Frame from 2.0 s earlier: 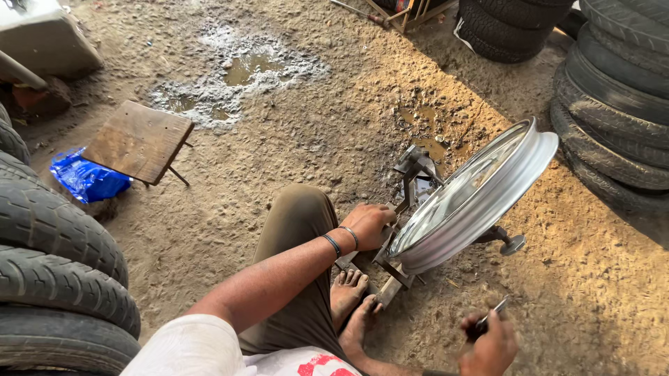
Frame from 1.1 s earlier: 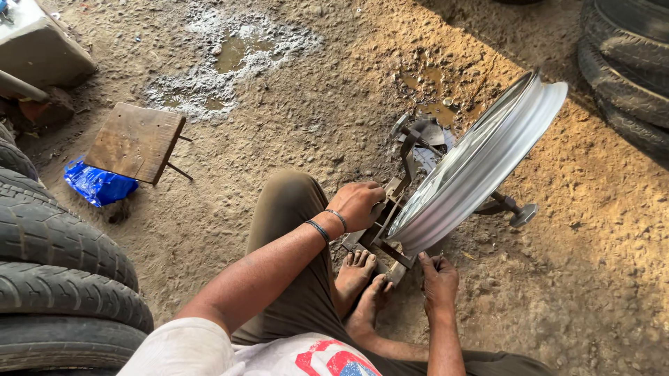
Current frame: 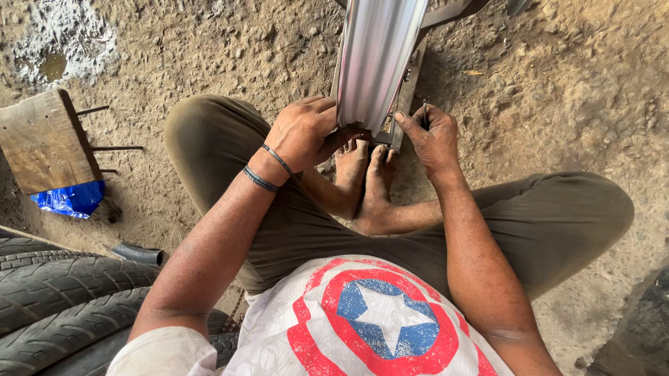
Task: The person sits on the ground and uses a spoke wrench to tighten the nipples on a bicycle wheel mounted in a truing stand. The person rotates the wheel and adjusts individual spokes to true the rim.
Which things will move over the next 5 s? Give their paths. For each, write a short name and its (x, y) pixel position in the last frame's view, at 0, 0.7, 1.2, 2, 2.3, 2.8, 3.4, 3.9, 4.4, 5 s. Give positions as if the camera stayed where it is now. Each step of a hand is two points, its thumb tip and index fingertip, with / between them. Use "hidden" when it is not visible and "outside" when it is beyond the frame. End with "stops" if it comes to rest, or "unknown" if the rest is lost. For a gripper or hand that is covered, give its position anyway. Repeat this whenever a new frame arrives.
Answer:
left hand: (356, 133)/(355, 121) (357, 129)/(353, 118) (359, 93)/(344, 51) (361, 118)/(352, 82) (363, 118)/(350, 83) (363, 118)/(353, 84) (361, 118)/(352, 88) (354, 98)/(350, 91) (354, 127)/(354, 116) (354, 104)/(348, 77)

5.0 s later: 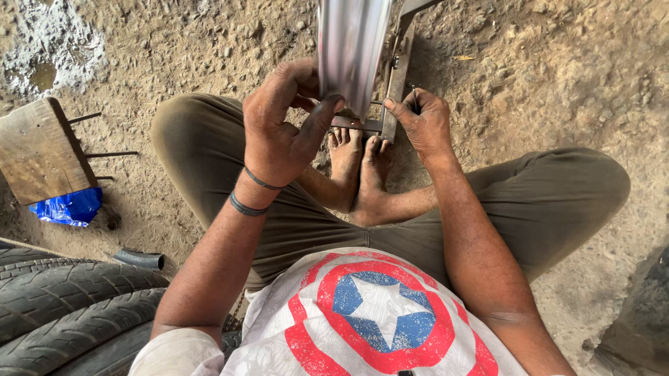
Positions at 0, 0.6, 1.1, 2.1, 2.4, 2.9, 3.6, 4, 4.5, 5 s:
silver spoked wheel: (352, 50) (353, 50) (350, 46) (365, 15) (371, 13) (359, 13) (379, 19) outside outside outside
small metal spoke wrench: (415, 102) (416, 101) (417, 98) (410, 61) hidden hidden hidden hidden (452, 147) (454, 119)
left hand: (338, 94)/(329, 67) (340, 102)/(336, 97) (341, 113)/(341, 101) (353, 103)/(346, 94) (361, 103)/(350, 98) (354, 101)/(350, 100) (381, 70)/(385, 67) (367, 51)/(370, 48) outside (296, 110)/(309, 83)
right hand: (385, 104)/(407, 115) (386, 102)/(408, 115) (389, 99)/(412, 112) (413, 28)/(401, 43) outside (419, 5)/(403, 22) outside/(447, 3) (408, 104)/(389, 117) (470, 142)/(458, 172) (470, 111)/(450, 128)

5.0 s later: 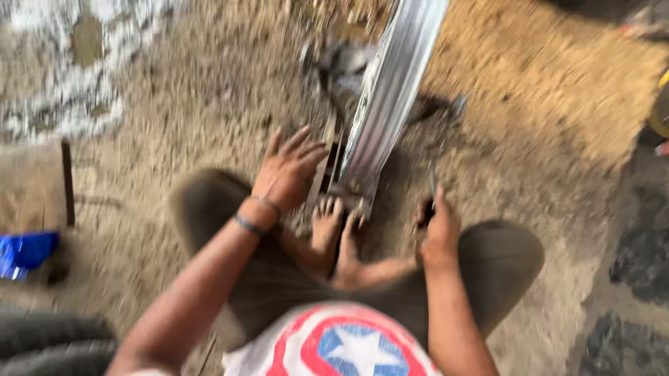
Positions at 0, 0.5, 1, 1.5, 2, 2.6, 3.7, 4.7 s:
silver spoked wheel: (389, 89) (375, 128) (365, 132) (361, 133) (360, 135) (386, 123) (375, 127) (372, 126)
small metal spoke wrench: (432, 190) (436, 183) (398, 179) stops
left hand: (309, 168)/(323, 148) (323, 160)/(326, 148) (327, 156)/(330, 143) (345, 181)/(345, 163) (352, 179)/(352, 173) (369, 137)/(366, 89) (366, 158)/(359, 110) (361, 159)/(356, 119)
right hand: (444, 186)/(429, 197) (435, 190)/(432, 182) (376, 176)/(384, 185) (377, 173)/(386, 185) stops

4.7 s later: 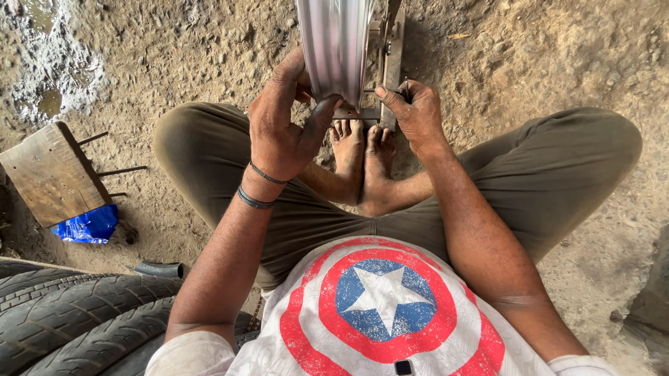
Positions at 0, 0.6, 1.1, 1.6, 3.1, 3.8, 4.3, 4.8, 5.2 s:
silver spoked wheel: (334, 47) (334, 47) (335, 40) (335, 11) outside (361, 21) (352, 28) (357, 26) (351, 35)
small metal spoke wrench: (406, 92) (406, 93) (410, 93) (403, 103) (448, 24) (449, 19) (450, 16) (466, 15) (448, 12)
left hand: (336, 98)/(305, 46) (331, 104)/(329, 88) (334, 108)/(334, 102) (336, 104)/(331, 96) (377, 95)/(369, 86) (388, 94)/(383, 84) (379, 95)/(378, 75) (389, 93)/(391, 83) (378, 100)/(379, 91)
right hand: (378, 93)/(395, 104) (377, 94)/(395, 105) (377, 94)/(390, 102) (393, 107)/(394, 89) (428, 44)/(430, 25) (438, 83)/(424, 89) (443, 42)/(439, 10) (441, 58)/(454, 21) (400, 58)/(446, 58)

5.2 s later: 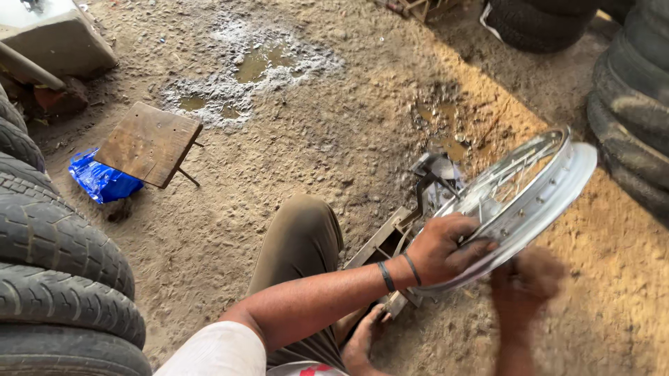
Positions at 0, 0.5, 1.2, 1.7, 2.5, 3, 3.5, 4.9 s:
silver spoked wheel: (500, 209) (520, 174) (523, 178) (521, 178) (500, 226) (494, 224) (501, 205) (508, 221)
small metal spoke wrench: (531, 237) (530, 225) (525, 210) hidden hidden (498, 341) (506, 329) (472, 299)
left hand: (491, 245)/(487, 241) (503, 197)/(499, 183) (487, 221)/(476, 217) (487, 212)/(479, 209) (551, 203)/(527, 205) (427, 233)/(434, 207) (374, 123)/(355, 81) (399, 232)/(402, 223)
right hand: (491, 236)/(511, 255) (520, 216)/(519, 221) (544, 185)/(524, 188) (499, 225)/(489, 232) (524, 304)/(503, 326) (505, 330)/(489, 344) (516, 332)/(493, 320) (478, 291)/(478, 288)

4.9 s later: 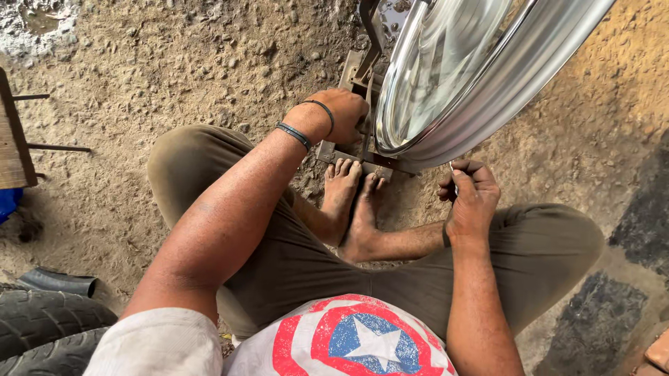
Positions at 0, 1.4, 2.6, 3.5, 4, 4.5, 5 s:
silver spoked wheel: (476, 68) (481, 24) (469, 54) (469, 65) (466, 66) (458, 74) (454, 75)
small metal spoke wrench: (454, 178) (442, 197) (440, 189) (438, 180) stops
left hand: (353, 133)/(354, 121) (358, 144)/(361, 138) (360, 134)/(367, 129) (356, 127)/(361, 123) (356, 126)/(360, 122) (410, 100)/(399, 101) (414, 141)/(401, 122)
right hand: (458, 167)/(457, 163) (447, 193)/(443, 185) (446, 187)/(442, 181) (443, 180)/(437, 175) (442, 178)/(437, 172) stops

